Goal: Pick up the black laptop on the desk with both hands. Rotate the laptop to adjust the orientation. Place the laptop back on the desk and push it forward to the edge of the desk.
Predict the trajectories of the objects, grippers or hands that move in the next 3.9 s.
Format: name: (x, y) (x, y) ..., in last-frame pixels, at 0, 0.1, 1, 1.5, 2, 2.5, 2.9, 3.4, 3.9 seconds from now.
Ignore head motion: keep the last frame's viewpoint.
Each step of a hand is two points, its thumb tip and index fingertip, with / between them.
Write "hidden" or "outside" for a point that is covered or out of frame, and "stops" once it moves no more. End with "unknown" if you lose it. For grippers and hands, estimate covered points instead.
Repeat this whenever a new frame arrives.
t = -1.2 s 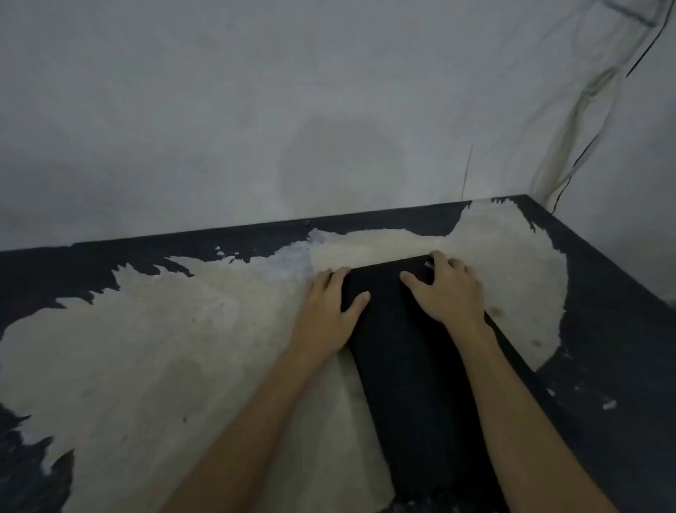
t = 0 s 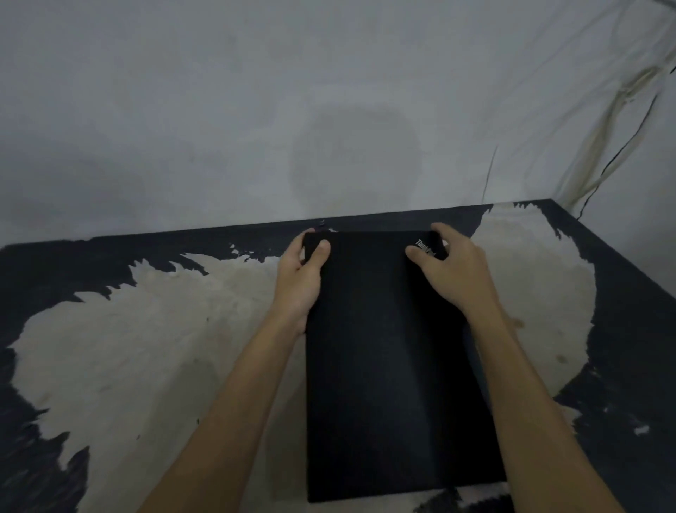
black ThinkPad laptop: (388, 344) (369, 340) (328, 264) (348, 234) (319, 221) (263, 250) (279, 265) (288, 282) (288, 280)
left hand: (325, 242)/(325, 232) (306, 239)/(307, 230) (258, 243)/(269, 230) (275, 223)/(262, 218) (242, 225)/(238, 226) (184, 235)/(187, 235) (198, 240)/(201, 237) (218, 258)/(214, 262) (217, 257)/(212, 264)
right hand: (408, 245)/(433, 222) (391, 250)/(412, 219) (402, 227)/(391, 226) (429, 236)/(421, 230) (394, 225)/(405, 216) (353, 233)/(360, 233) (356, 234)/(360, 234) (355, 248)/(358, 256) (347, 247)/(356, 266)

